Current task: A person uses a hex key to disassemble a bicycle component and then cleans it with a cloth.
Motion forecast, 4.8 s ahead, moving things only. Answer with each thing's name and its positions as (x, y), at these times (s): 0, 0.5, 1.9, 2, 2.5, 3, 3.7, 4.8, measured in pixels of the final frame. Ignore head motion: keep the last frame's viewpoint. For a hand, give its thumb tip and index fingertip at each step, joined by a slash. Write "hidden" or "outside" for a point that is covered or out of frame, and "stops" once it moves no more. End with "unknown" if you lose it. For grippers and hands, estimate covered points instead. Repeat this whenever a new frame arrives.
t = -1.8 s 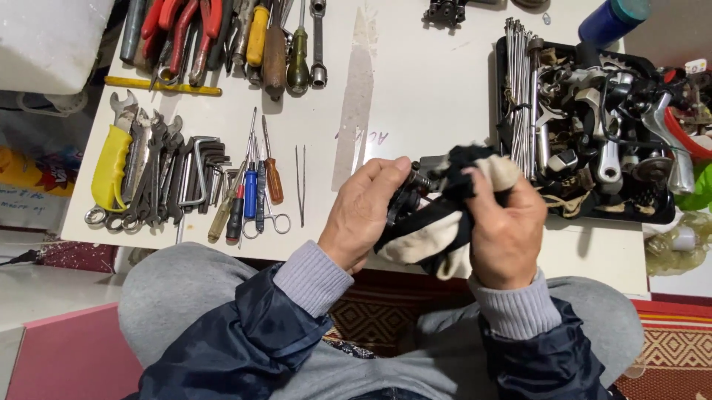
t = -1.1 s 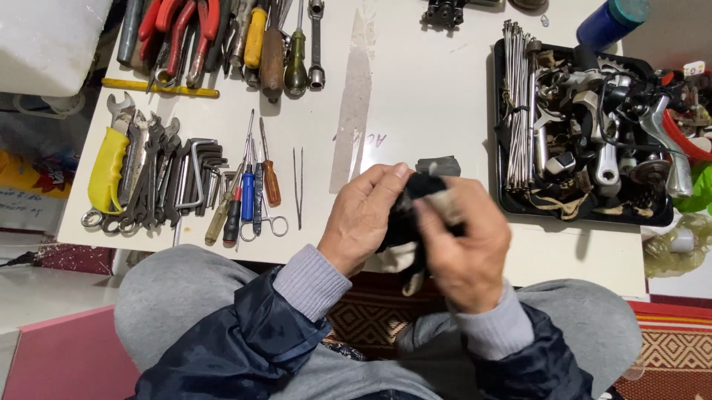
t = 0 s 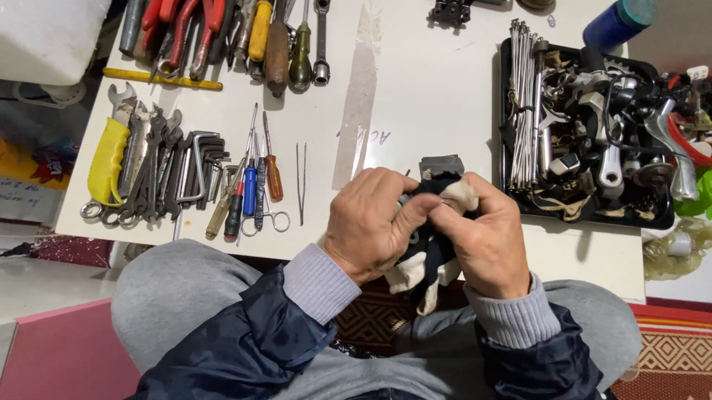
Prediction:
black bicycle brake caliper: (407, 217) hidden (397, 205) (401, 210) (388, 196) (382, 185) (395, 206) (397, 211)
black and cream striped cloth: (434, 242) (434, 241) (458, 181) (460, 180) (488, 180) (446, 203) (456, 203) (443, 199)
left hand: (439, 197)/(413, 188) (439, 205)/(419, 192) (386, 139)/(417, 189) (397, 144)/(423, 195) (373, 141)/(407, 165) (363, 131)/(406, 159) (394, 151)/(419, 167) (403, 158)/(426, 188)
right hand: (427, 198)/(444, 213) (425, 201)/(443, 213) (473, 183)/(486, 176) (473, 175)/(487, 169) (526, 171)/(535, 156) (437, 200)/(497, 165) (497, 207)/(485, 161) (425, 243)/(454, 194)

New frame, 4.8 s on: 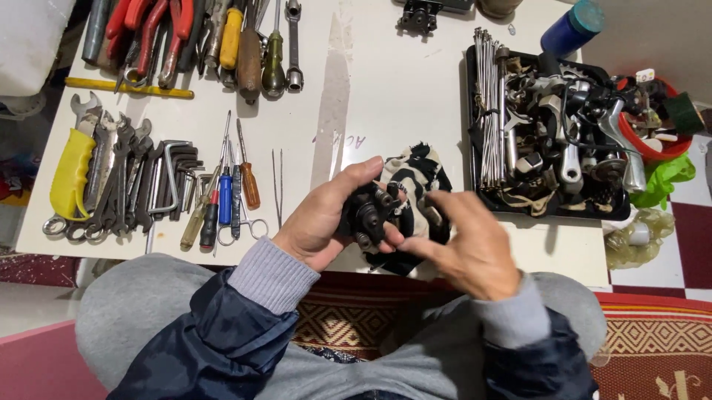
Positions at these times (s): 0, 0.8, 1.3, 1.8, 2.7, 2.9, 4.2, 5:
black bicycle brake caliper: (368, 213) (364, 210) (377, 209) (377, 208) (381, 214) (369, 197) (373, 204) (370, 196)
black and cream striped cloth: (414, 200) (508, 182) (400, 212) (415, 211) (417, 222) (437, 225) (412, 223) (438, 227)
left hand: (372, 162)/(396, 190) (369, 158)/(382, 185) (372, 156)/(381, 162) (362, 158)/(393, 184) (370, 158)/(391, 201) (349, 136)/(384, 181) (354, 153)/(385, 182) (339, 149)/(381, 166)
right hand: (398, 244)/(424, 195) (558, 174)/(530, 148) (396, 216)/(400, 192) (411, 217)/(410, 189) (415, 227)/(405, 192) (449, 230)/(445, 198) (412, 236)/(392, 197) (454, 226)/(447, 193)

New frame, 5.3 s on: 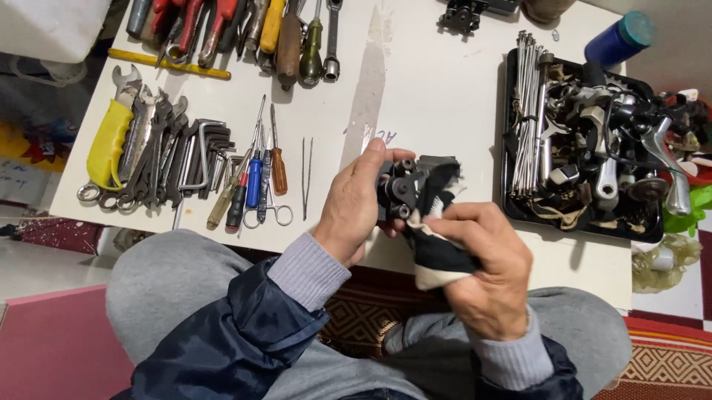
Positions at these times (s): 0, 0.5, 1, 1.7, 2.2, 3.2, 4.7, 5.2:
black bicycle brake caliper: (399, 192) (402, 190) (414, 200) (419, 219) (422, 223) (417, 221) (431, 212) (428, 194)
black and cream striped cloth: (441, 236) (450, 239) (443, 250) (459, 259) (469, 260) (449, 266) (460, 245) (451, 234)
left hand: (373, 141)/(412, 158) (372, 143)/(413, 154) (386, 156)/(421, 182) (407, 167)/(426, 211) (415, 172)/(433, 215) (416, 173)/(432, 223) (425, 177)/(429, 176) (434, 200)/(419, 171)
right hand: (435, 255)/(427, 225) (453, 264)/(446, 220) (421, 244)/(435, 175) (438, 261)/(439, 193) (453, 258)/(445, 200) (423, 281)/(444, 194) (468, 224)/(469, 188) (454, 239)/(465, 191)

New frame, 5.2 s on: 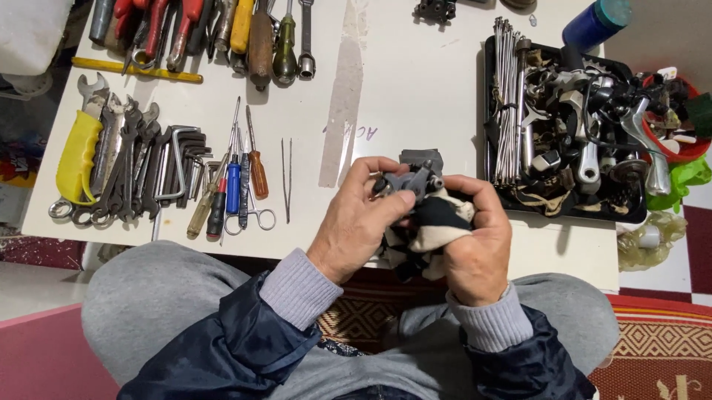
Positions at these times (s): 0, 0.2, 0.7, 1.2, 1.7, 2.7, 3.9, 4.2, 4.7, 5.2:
black bicycle brake caliper: (408, 189) (413, 192) (411, 182) (389, 187) (389, 200) (374, 185) (377, 190) (394, 209) (393, 220) (390, 217)
black and cream striped cloth: (434, 228) (444, 231) (439, 232) (421, 226) (413, 236) (406, 222) (414, 221) (439, 216) (430, 228) (430, 224)
left hand: (413, 194)/(398, 166) (417, 204)/(401, 175) (424, 205)/(399, 164) (437, 196)/(385, 163) (383, 172)/(386, 181) (397, 172)/(389, 168) (395, 175)/(392, 173) (397, 170)/(399, 174) (405, 180)/(407, 187) (395, 171)/(399, 191)
right hand: (437, 233)/(445, 183) (439, 216)/(454, 184) (429, 223)/(446, 186) (397, 230)/(422, 206) (401, 251)/(416, 212) (383, 239)/(380, 221) (403, 218)/(394, 209) (434, 192)/(437, 178) (420, 206)/(414, 179) (418, 198)/(410, 187)

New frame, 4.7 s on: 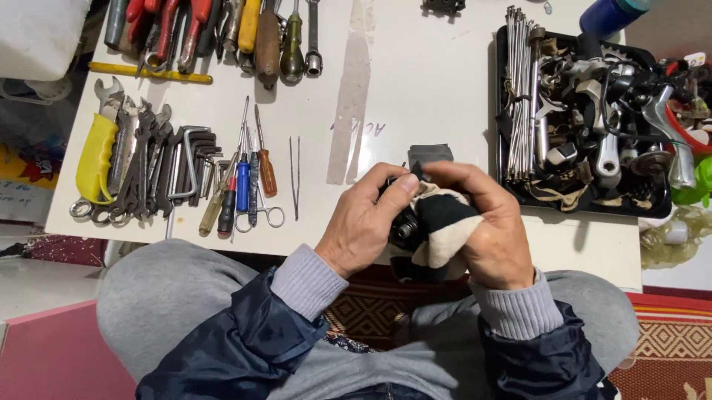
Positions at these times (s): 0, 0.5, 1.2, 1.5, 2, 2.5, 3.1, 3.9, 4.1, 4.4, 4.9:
black bicycle brake caliper: (403, 218) (400, 215) (405, 216) (407, 216) (399, 207) (396, 208) (387, 201) (390, 194) (390, 197) (391, 197) (398, 212)
black and cream striped cloth: (441, 226) (440, 222) (441, 237) (448, 233) (456, 231) (430, 232) (424, 241) (444, 232) (434, 230) (419, 231) (418, 238)
left hand: (414, 178)/(417, 185) (404, 169)/(409, 188) (409, 179)/(412, 195) (417, 174)/(417, 188) (404, 162)/(409, 181) (402, 164)/(407, 185) (388, 150)/(401, 182) (372, 138)/(397, 174) (383, 144)/(402, 180) (382, 154)/(409, 178) (399, 168)/(415, 206)
right hand: (430, 204)/(424, 177) (428, 196)/(419, 185) (424, 214)/(422, 208) (433, 207)/(427, 194) (463, 206)/(455, 186) (424, 212)/(418, 192) (413, 219)/(412, 194) (461, 192)/(457, 171) (434, 198)/(436, 174) (403, 215)/(411, 185) (421, 215)/(420, 202)

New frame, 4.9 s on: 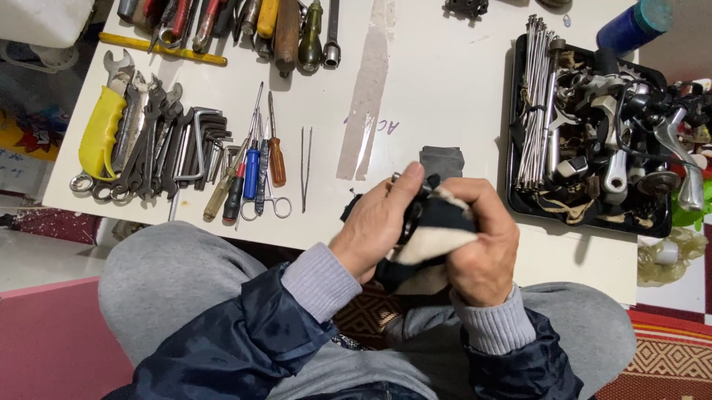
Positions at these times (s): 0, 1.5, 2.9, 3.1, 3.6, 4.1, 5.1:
black bicycle brake caliper: (412, 211) (401, 192) (390, 185) (397, 187) (401, 194) (402, 195) (405, 201)
black and cream striped cloth: (429, 239) (417, 235) (453, 218) (440, 222) (424, 224) (427, 222) (438, 225)
left hand: (419, 166)/(428, 206) (384, 153)/(403, 185) (364, 149)/(394, 181) (373, 149)/(404, 187) (391, 146)/(400, 178) (388, 154)/(401, 185) (404, 152)/(418, 182)
right hand: (434, 216)/(435, 202) (418, 220)/(409, 197) (475, 184)/(481, 175) (440, 194)/(444, 172) (411, 204)/(417, 173) (411, 209)/(418, 182) (434, 202)/(435, 187)

